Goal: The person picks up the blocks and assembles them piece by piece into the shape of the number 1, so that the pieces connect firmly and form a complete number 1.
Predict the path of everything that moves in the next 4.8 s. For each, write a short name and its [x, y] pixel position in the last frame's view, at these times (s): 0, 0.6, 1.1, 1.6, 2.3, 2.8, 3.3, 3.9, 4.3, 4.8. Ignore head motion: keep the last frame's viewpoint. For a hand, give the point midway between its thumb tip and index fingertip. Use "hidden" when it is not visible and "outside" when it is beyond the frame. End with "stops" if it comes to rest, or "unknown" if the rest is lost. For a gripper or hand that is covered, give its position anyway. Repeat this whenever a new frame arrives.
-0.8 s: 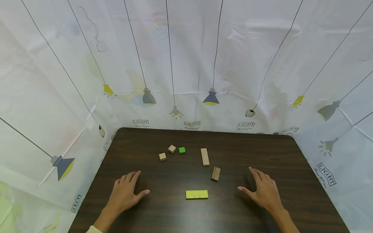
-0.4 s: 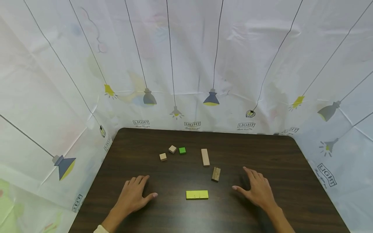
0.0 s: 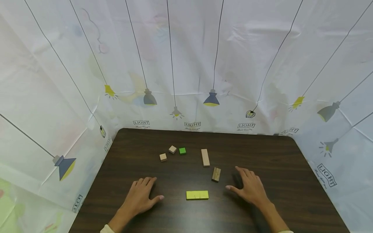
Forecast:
left hand: [165, 185] [174, 191] [184, 194] [190, 195] [196, 196] [196, 196] [197, 196] [196, 195] stops
right hand: [235, 175] [230, 174] [225, 173] [223, 173] [221, 173] stops

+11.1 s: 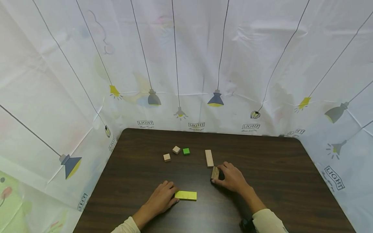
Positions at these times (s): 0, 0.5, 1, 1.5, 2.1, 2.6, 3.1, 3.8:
dark brown wooden block: [215, 173] [213, 173] [212, 174] [209, 173] [207, 173] [207, 174] [206, 174] [203, 175]
right hand: [219, 173] [217, 173] [215, 173] [213, 172] [211, 173] [210, 173] [210, 173] [207, 175]

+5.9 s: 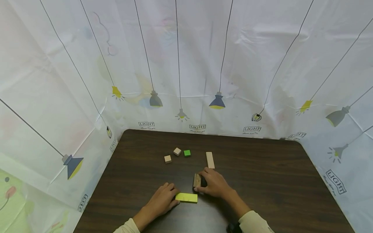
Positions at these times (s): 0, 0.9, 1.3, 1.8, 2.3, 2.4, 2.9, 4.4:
dark brown wooden block: [197, 181] [193, 183] [190, 184] [190, 184] stops
right hand: [201, 180] [197, 182] [194, 183] stops

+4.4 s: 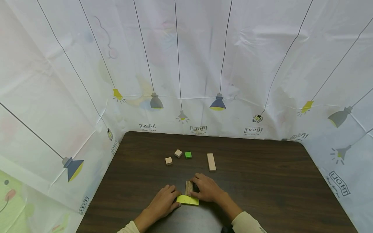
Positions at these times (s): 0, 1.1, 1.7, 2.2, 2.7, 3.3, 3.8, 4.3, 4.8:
right hand: [194, 186] [194, 186] [193, 186] [194, 186] [195, 185] [202, 176] [211, 166] [212, 163] [214, 161]

